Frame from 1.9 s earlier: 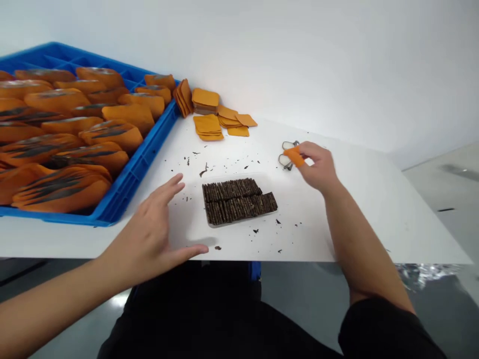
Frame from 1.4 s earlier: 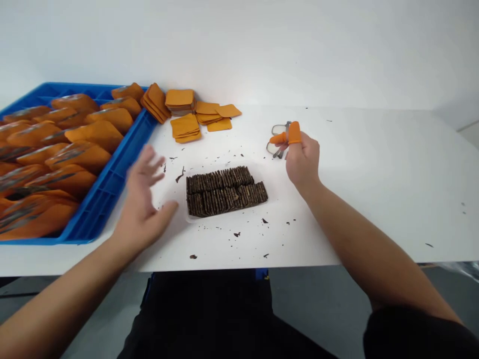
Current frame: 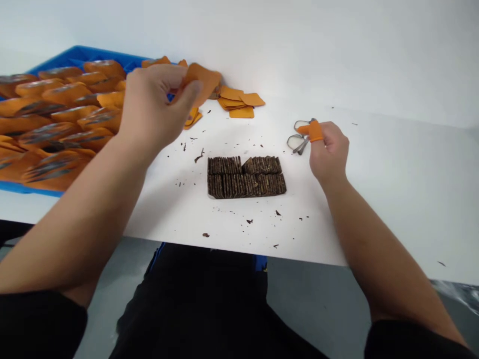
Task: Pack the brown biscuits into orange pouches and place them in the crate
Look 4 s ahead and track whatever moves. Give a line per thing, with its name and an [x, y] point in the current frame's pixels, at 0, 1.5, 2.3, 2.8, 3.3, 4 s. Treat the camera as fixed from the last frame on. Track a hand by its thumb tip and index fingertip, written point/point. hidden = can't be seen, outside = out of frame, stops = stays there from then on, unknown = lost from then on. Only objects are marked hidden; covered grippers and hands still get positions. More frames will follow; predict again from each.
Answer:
orange foil-lined pouch: [201, 82] [237, 178] [246, 211] [255, 203] [246, 200] [254, 213]
left hand: [214, 89]/[197, 111] [247, 193]/[244, 155] [242, 212]/[248, 154] [252, 198]/[254, 172] [234, 204]/[231, 193] [235, 208]/[253, 190]
right hand: [311, 126]/[299, 132] [247, 183]/[256, 191] unknown

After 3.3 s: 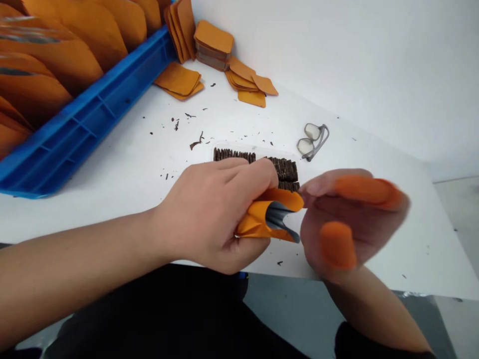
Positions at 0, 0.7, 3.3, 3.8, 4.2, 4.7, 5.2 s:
orange foil-lined pouch: [269, 216] [272, 232] [239, 216] [239, 204] [216, 214] [246, 195] [243, 188]
left hand: [257, 222]/[258, 209] [253, 225]/[284, 206] [246, 209]/[252, 197] [245, 200]/[265, 182] [232, 210]/[250, 189] [254, 190]/[263, 189] [250, 182]/[262, 183]
right hand: [303, 235]/[319, 199] [271, 219]/[275, 231] [274, 200]/[228, 196] [268, 202]/[237, 194] unknown

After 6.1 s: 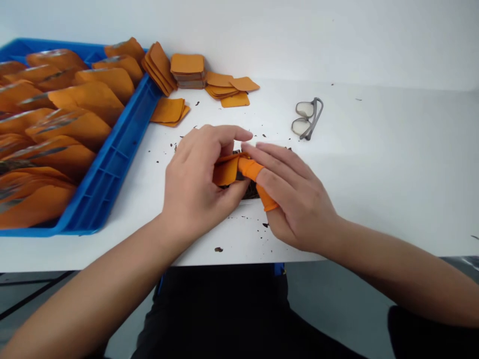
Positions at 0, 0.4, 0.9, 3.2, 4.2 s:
orange foil-lined pouch: [227, 170] [255, 183] [267, 180] [242, 180] [254, 198]
left hand: [237, 172]/[249, 142] [266, 183]/[251, 166] [262, 189]/[293, 118] [251, 187]/[264, 164] [266, 187]/[269, 176]
right hand: [271, 188]/[242, 175] [266, 192]/[272, 209] unknown

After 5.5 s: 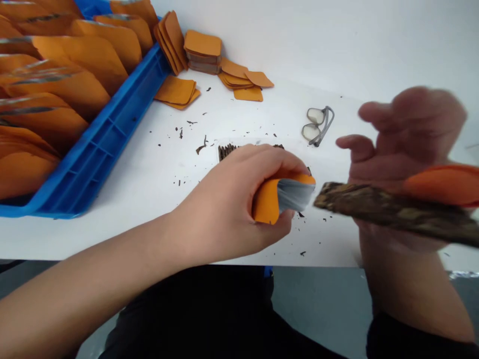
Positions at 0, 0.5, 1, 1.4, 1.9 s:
brown biscuit: [393, 212] [341, 230] [339, 211] [307, 214] hidden
left hand: [283, 205]/[305, 179] [285, 206]/[302, 168] [277, 210]/[307, 178] [279, 211]/[308, 178] [279, 207]/[305, 169]
right hand: [439, 205]/[435, 111] [340, 213]/[340, 208] [345, 188]/[360, 155] [316, 201]/[304, 195] [298, 211]/[292, 199]

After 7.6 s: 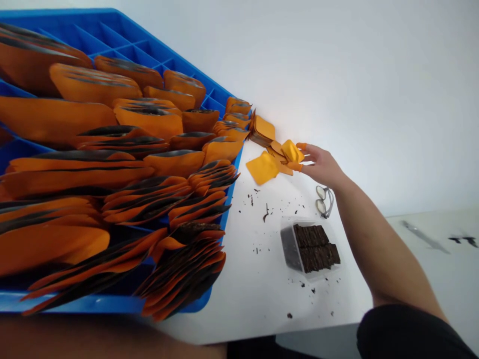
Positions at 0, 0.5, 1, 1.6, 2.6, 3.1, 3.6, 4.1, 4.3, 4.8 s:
orange foil-lined pouch: [292, 152] [356, 176] outside outside outside outside [354, 350] [328, 329] [326, 321] [334, 329]
right hand: [288, 166]/[293, 148] [356, 188]/[355, 164] outside/[439, 330] outside unknown

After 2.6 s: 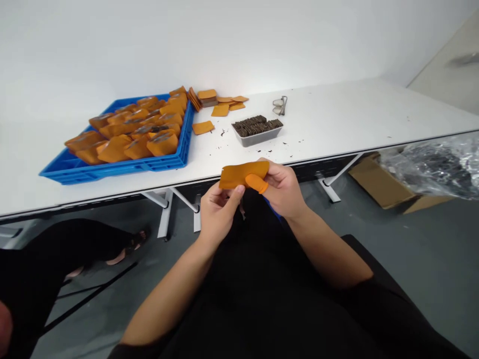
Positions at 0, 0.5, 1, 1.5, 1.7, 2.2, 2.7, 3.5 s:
orange foil-lined pouch: [243, 175] [249, 165] [258, 142] [251, 148] stops
left hand: [242, 184]/[238, 186] [256, 177]/[252, 144] [255, 151]/[261, 135] [246, 160]/[256, 147] [244, 158]/[255, 146] [244, 159]/[258, 140] [247, 157]/[258, 145] [246, 152]/[256, 135]
right hand: [245, 181]/[251, 182] [234, 169]/[258, 172] [250, 152]/[261, 147] [265, 149]/[261, 139] [258, 147]/[254, 138] [255, 152]/[252, 135] [262, 151]/[250, 152] [265, 150]/[251, 151]

